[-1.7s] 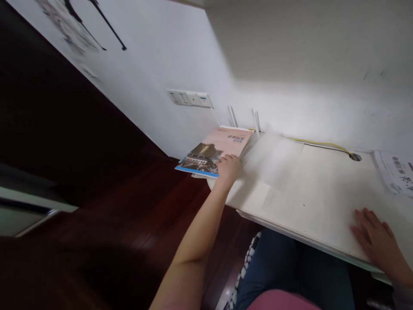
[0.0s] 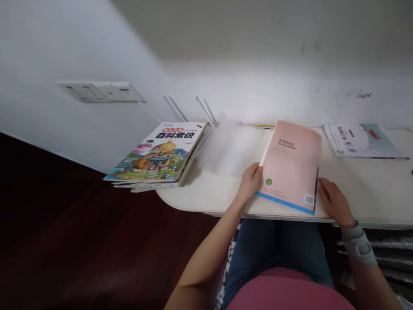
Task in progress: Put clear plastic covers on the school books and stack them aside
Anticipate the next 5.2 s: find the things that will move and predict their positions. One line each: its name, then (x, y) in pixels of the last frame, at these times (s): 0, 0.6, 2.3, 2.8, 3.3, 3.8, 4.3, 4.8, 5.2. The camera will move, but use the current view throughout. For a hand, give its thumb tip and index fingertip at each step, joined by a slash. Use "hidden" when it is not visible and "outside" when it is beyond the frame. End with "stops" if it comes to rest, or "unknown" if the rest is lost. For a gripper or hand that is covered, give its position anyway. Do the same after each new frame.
pink history book: (290, 166) (264, 170) (274, 166) (275, 169) (281, 167) (283, 168) (279, 170) stops
left hand: (262, 168)/(266, 171) (233, 176)/(235, 177) (291, 193)/(293, 172) (296, 201)/(308, 195) (316, 212)/(317, 201) (313, 201)/(313, 185) (315, 204)/(308, 183) (319, 201)/(315, 183) (325, 203)/(314, 182)
right hand: (321, 190)/(316, 180) (319, 192)/(316, 184) outside unknown

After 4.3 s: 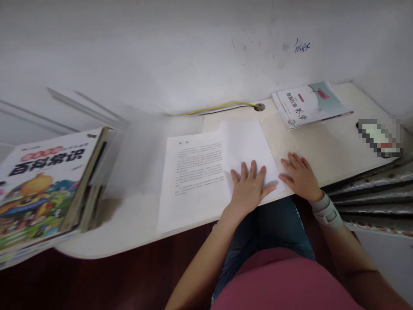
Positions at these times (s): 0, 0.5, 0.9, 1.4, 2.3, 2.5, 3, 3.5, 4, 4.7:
pink history book: (221, 167) (224, 167) (226, 168) (227, 170) (227, 169) (227, 169) (228, 168) (230, 167) (232, 167) hidden
clear plastic book cover: (225, 169) (225, 169) (225, 169) (225, 169) (225, 169) (225, 169) (225, 169) (225, 169) (225, 169) (234, 169)
left hand: (274, 189)/(265, 168) (278, 184)/(272, 166) (283, 184)/(272, 165) (285, 186)/(275, 165) (279, 175)/(270, 151) (279, 179)/(272, 155) (258, 170)/(246, 148) (257, 175)/(247, 156) (263, 173)/(255, 154) unknown
right hand: (280, 176)/(282, 161) (288, 171)/(283, 156) (292, 169)/(284, 153) (284, 178)/(286, 159) (285, 177)/(284, 162) (285, 178)/(284, 163) (286, 178)/(285, 163) (286, 178)/(285, 163) (288, 176)/(287, 162) (292, 135)/(289, 128)

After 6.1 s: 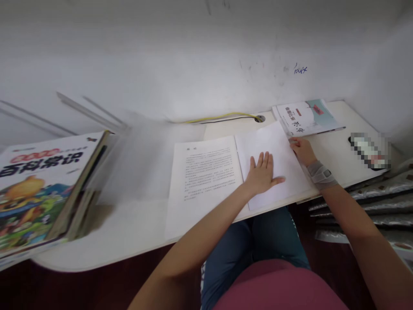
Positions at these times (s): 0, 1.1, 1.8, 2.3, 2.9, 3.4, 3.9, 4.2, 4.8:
pink history book: (240, 172) (234, 175) (239, 173) (239, 170) (237, 170) (240, 172) (227, 176) (257, 174) (269, 163)
left hand: (286, 178)/(272, 155) (182, 181)/(177, 170) (179, 181)/(171, 169) (184, 183)/(172, 171) (175, 183)/(164, 175) (174, 186)/(175, 186) unknown
right hand: (290, 145)/(288, 140) (256, 185)/(255, 170) (256, 187)/(259, 171) (257, 186)/(257, 170) (251, 193)/(253, 175) (252, 177)/(252, 165) (237, 178)/(235, 162) (282, 124)/(265, 129) (290, 164)/(288, 147)

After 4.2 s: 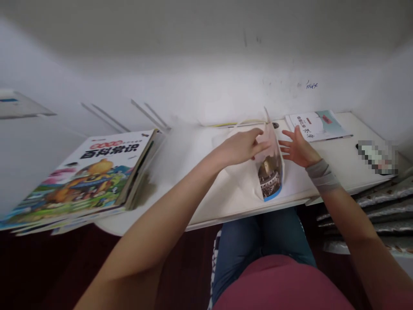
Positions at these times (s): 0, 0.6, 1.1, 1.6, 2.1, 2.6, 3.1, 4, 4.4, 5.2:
pink history book: (274, 164) (281, 163) (283, 162) (281, 166) (280, 165) (277, 164) (279, 162) (264, 161) (264, 164) (258, 169)
left hand: (266, 145)/(263, 137) (231, 173)/(230, 160) (261, 179)/(255, 165) (260, 182)/(253, 168) (266, 177)/(263, 166) (289, 168)/(284, 175) (268, 163)/(269, 169) (223, 188)/(222, 179) (217, 190)/(216, 181) (222, 194)/(223, 183)
right hand: (295, 126)/(280, 132) (300, 164)/(298, 150) (304, 157)/(303, 155) (305, 161)/(301, 158) (304, 157)/(299, 153) (288, 166)/(285, 155) (285, 171)/(288, 152) (244, 197)/(239, 182) (240, 198)/(235, 183) (228, 212)/(226, 193)

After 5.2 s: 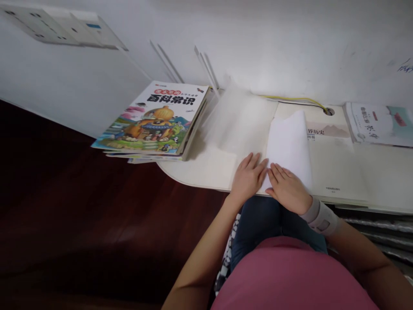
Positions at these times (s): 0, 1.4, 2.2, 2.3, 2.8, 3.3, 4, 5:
pink history book: (308, 157) (306, 161) (307, 160) (307, 158) (310, 161) (307, 160) (305, 160) (300, 160)
clear plastic book cover: (300, 156) (303, 154) (306, 156) (308, 155) (310, 158) stops
left hand: (265, 170)/(267, 160) (270, 180)/(271, 165) (270, 178)/(270, 165) (270, 177)/(269, 165) (292, 185)/(289, 161) unknown
right hand: (267, 189)/(268, 171) (269, 132)/(267, 122) (283, 137)/(280, 129) (302, 141)/(300, 129) (301, 157)/(303, 139) (300, 159)/(301, 141) (297, 166)/(297, 145) (298, 166)/(297, 145)

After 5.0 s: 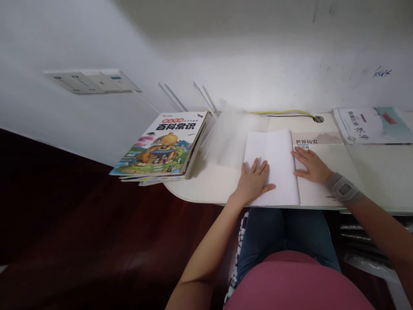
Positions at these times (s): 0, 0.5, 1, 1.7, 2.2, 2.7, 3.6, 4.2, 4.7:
pink history book: (295, 167) (295, 168) (294, 167) (293, 168) (295, 175) (321, 162) (304, 171) (297, 169) (300, 167)
clear plastic book cover: (295, 165) (295, 165) (295, 165) (293, 169) (303, 187) (326, 166) (308, 173) (302, 172) (304, 172)
left hand: (277, 184)/(272, 164) (288, 181)/(279, 162) (282, 181)/(275, 163) (233, 171)/(229, 157) (260, 161)/(256, 137) (306, 166)/(301, 145) (278, 136)/(273, 140) (268, 137)/(268, 133) (300, 152)/(291, 143)
right hand: (293, 173)/(291, 153) (293, 173)/(291, 154) (293, 173)/(291, 154) (291, 177)/(290, 158) (292, 210)/(283, 190) (350, 184)/(347, 177) (340, 144)/(334, 145) (328, 140)/(326, 137) (322, 140)/(320, 137)

